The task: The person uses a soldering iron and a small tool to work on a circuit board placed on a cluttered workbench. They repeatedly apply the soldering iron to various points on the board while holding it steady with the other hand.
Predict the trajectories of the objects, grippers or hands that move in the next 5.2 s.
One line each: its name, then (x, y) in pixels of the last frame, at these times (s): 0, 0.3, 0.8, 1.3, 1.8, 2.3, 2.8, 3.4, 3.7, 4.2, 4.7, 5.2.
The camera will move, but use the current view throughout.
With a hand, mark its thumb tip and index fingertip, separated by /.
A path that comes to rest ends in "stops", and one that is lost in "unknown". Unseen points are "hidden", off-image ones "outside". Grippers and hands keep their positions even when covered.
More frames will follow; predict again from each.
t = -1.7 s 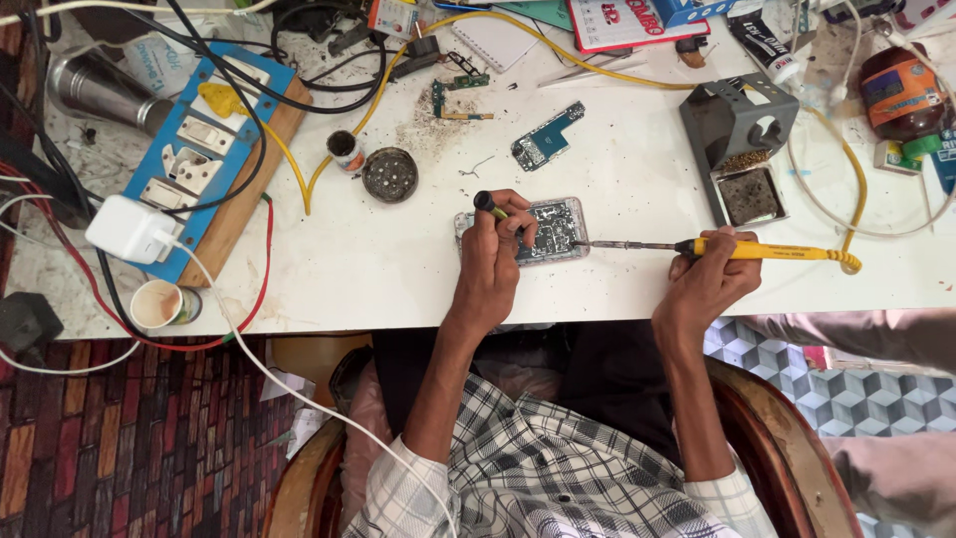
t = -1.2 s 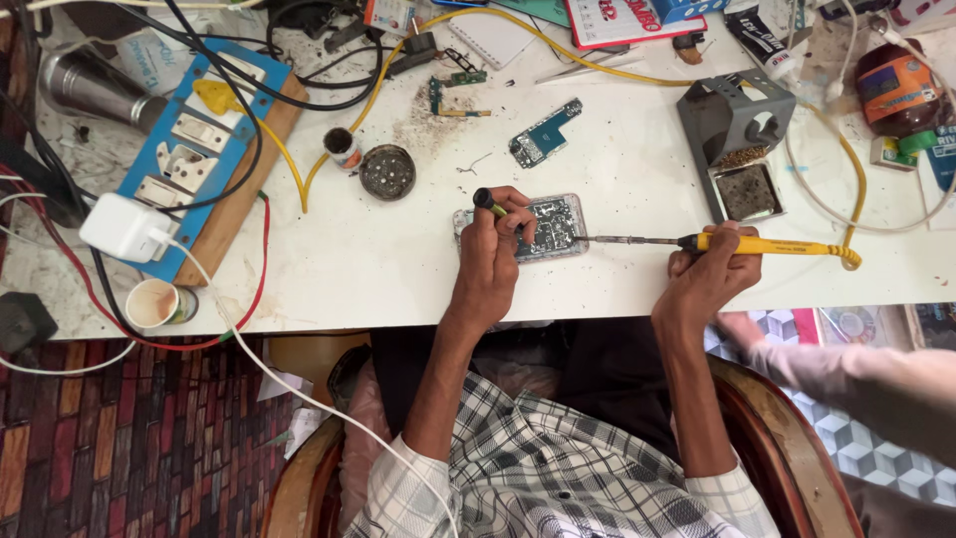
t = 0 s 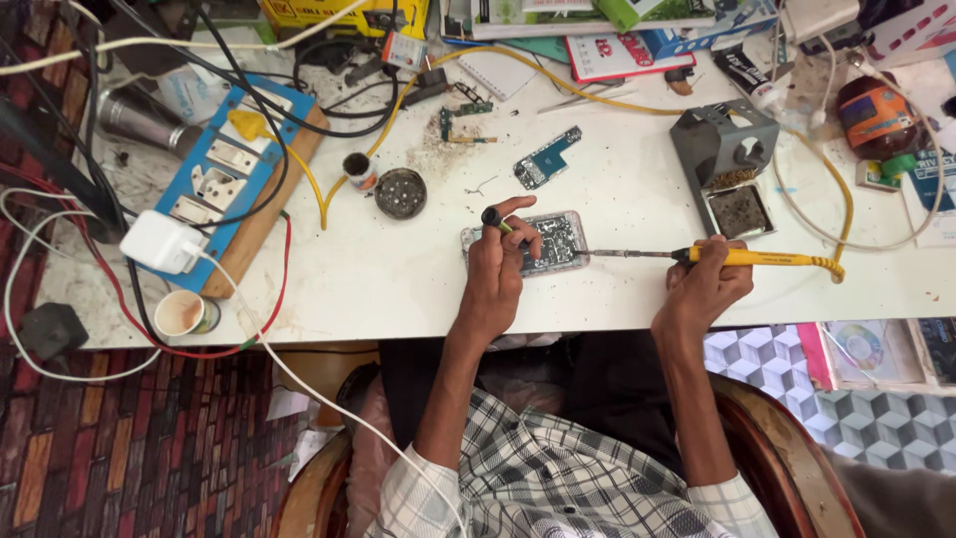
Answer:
yellow soldering iron: (711, 257) (708, 255) (706, 259) (705, 259) (704, 259) (701, 257) (707, 253) (688, 225) (698, 230) (701, 232) (703, 223) (696, 231)
small green and black screwdriver: (500, 224) (502, 225) (501, 226) (501, 225) (501, 223) (505, 223) (500, 224) (501, 227) (463, 205) (485, 188) (493, 203) (502, 204)
left hand: (516, 223)/(532, 203) (518, 221)/(534, 195) (515, 223)/(531, 194) (516, 223)/(533, 196) (514, 220)/(531, 193) (516, 221)/(538, 204) (513, 224)/(532, 198) (517, 228)/(531, 197) (477, 198)/(488, 166) (504, 188)/(512, 164) (510, 203)/(519, 189) (513, 211)/(527, 189)
right hand: (718, 236)/(703, 257) (717, 235)/(699, 256) (716, 236)/(697, 258) (718, 239)/(699, 258) (715, 237)/(693, 258) (710, 236)/(686, 256) (720, 229)/(698, 252) (693, 201)/(677, 221) (719, 214)/(688, 224) (716, 212)/(688, 227) (718, 209)/(686, 215) (702, 209)/(684, 225)

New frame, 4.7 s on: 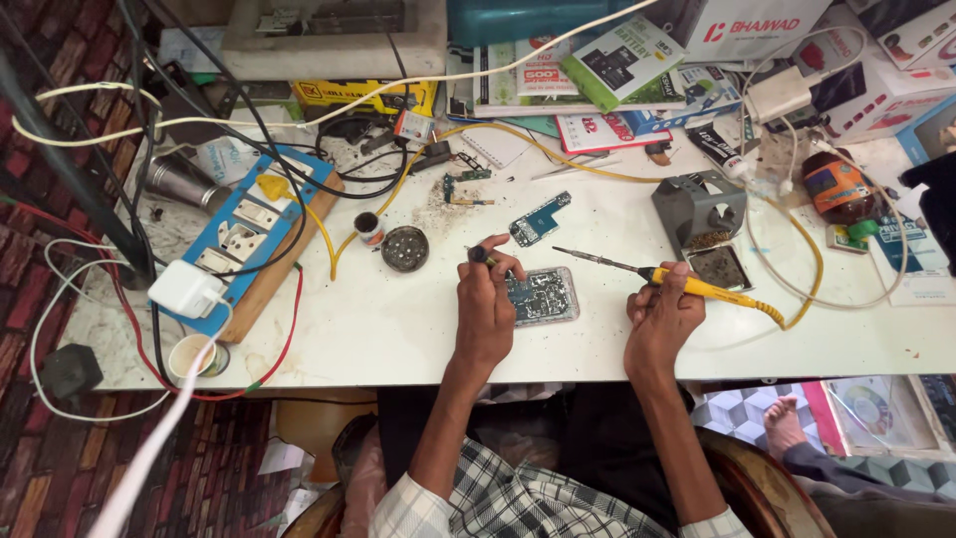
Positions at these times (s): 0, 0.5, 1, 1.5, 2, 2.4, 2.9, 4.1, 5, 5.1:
yellow soldering iron: (675, 279) (670, 287) (658, 284) (648, 281) (650, 281) (653, 284) (650, 284) (657, 287) (648, 280) (648, 281)
left hand: (500, 260)/(509, 248) (503, 267)/(516, 248) (503, 260)/(512, 256) (502, 265)/(515, 271) (504, 264)/(516, 273) (504, 261)/(519, 274) (505, 266)/(515, 279) (502, 269)/(514, 265) stops
right hand: (686, 267)/(660, 272) (673, 267)/(659, 281) (663, 266)/(646, 279) (655, 262)/(639, 275) (656, 263)/(642, 278) (660, 265)/(646, 280) (657, 265)/(643, 280) (661, 267)/(649, 283) (652, 261)/(638, 278) (650, 262)/(637, 278)

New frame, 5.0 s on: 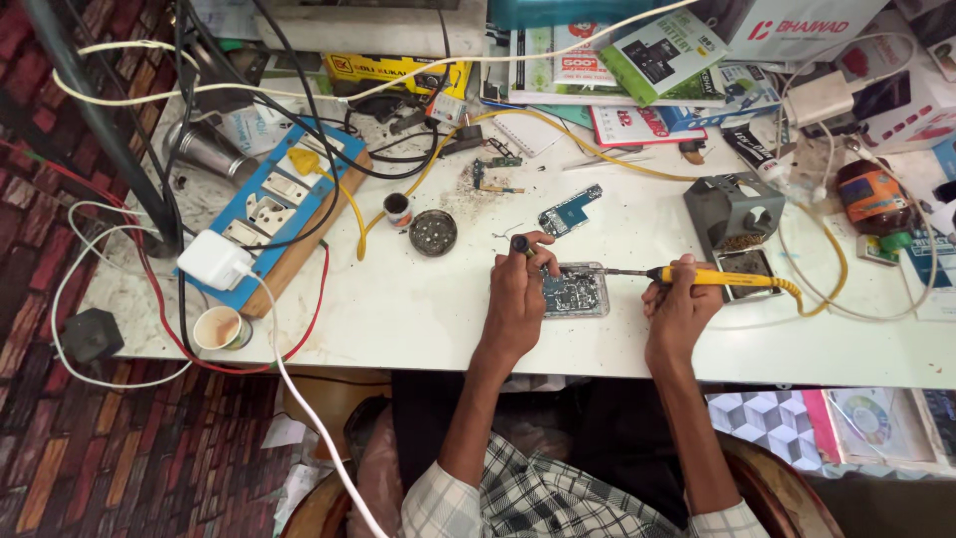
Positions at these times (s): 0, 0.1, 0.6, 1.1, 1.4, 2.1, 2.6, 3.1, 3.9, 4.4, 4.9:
yellow soldering iron: (683, 275) (682, 276) (704, 286) (705, 291) (703, 292) (700, 244) (697, 230) (692, 254) (706, 246) (693, 226) (692, 245)
left hand: (537, 254)/(548, 251) (538, 255)/(548, 253) (536, 253)/(549, 245) (531, 253)/(549, 240) (534, 251)/(548, 239) (532, 248)/(549, 239) (533, 251)/(548, 235) (530, 249)/(544, 230) (531, 256)/(545, 233) (534, 249)/(547, 227) (532, 250)/(545, 235)
right hand: (688, 256)/(672, 272) (686, 256)/(671, 272) (712, 266)/(696, 283) (720, 270)/(702, 284) (720, 273)/(702, 283) (709, 224)/(698, 239) (701, 208)/(691, 226) (702, 234)/(691, 247) (714, 225)/(704, 243) (696, 204)/(687, 222) (701, 225)/(688, 238)

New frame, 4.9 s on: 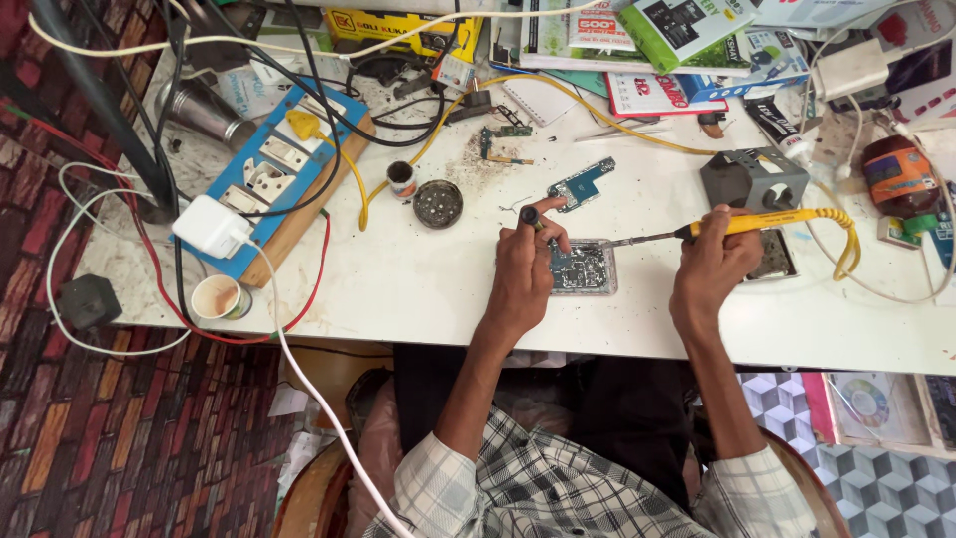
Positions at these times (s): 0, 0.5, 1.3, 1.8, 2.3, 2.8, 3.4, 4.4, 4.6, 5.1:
yellow soldering iron: (713, 227) (713, 225) (712, 233) (706, 235) (719, 252) (723, 265) (717, 271) (707, 267) (707, 268) (718, 275)
right hand: (723, 206)/(708, 219) (722, 206)/(708, 221) (722, 214)/(706, 233) (714, 215)/(700, 230) (729, 233)/(716, 254) (750, 251)/(719, 262) (728, 249)/(714, 266) (709, 245)/(701, 265) (709, 246)/(703, 266) (723, 253)/(714, 275)

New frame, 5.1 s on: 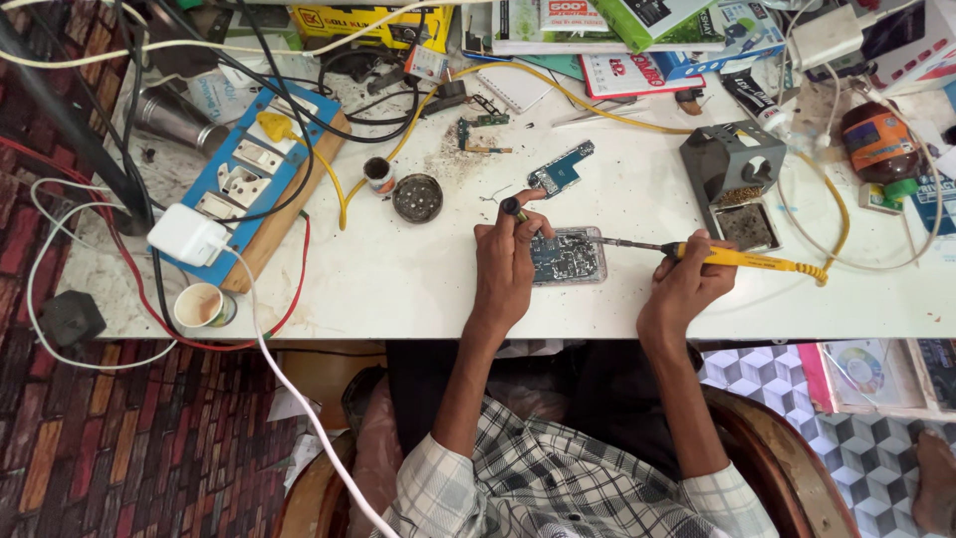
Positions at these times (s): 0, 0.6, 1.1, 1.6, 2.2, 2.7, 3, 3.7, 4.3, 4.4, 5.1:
left hand: (534, 209)/(545, 189) (535, 210)/(545, 186) (535, 212)/(548, 194) (534, 219)/(547, 195) (535, 219)/(552, 203) stops

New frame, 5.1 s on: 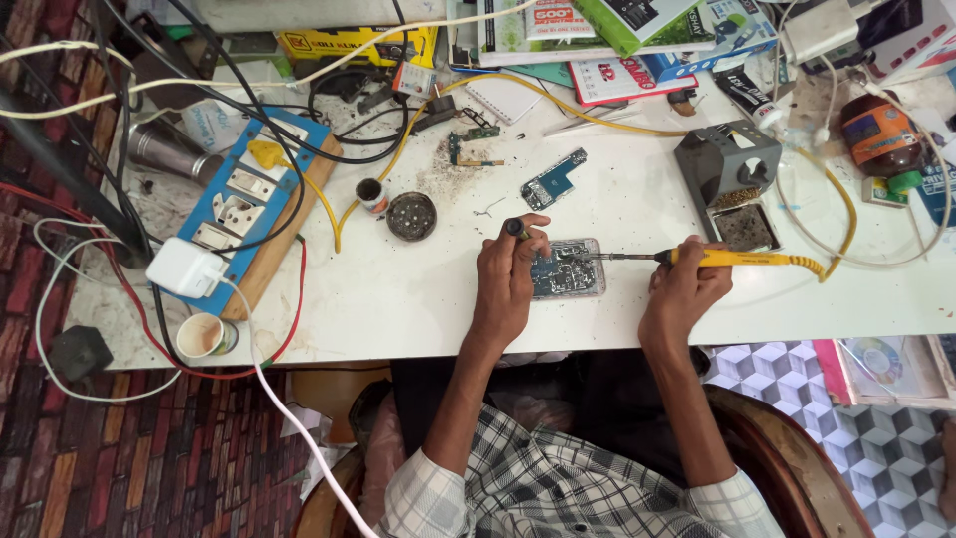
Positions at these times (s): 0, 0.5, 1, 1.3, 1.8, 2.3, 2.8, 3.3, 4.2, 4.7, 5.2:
yellow soldering iron: (693, 257) (689, 256) (689, 258) (688, 255) (684, 255) (690, 256) (703, 258) (723, 259) (781, 266) (727, 268) (704, 279)
right hand: (693, 236)/(688, 257) (690, 233)/(683, 254) (689, 236)/(686, 261) (692, 233)/(684, 252) (685, 231)/(676, 251) (691, 235)/(686, 254) (710, 236)/(698, 254) (723, 247)/(710, 248) (806, 249)/(766, 258) (737, 249)/(724, 260) (710, 262)/(700, 270)

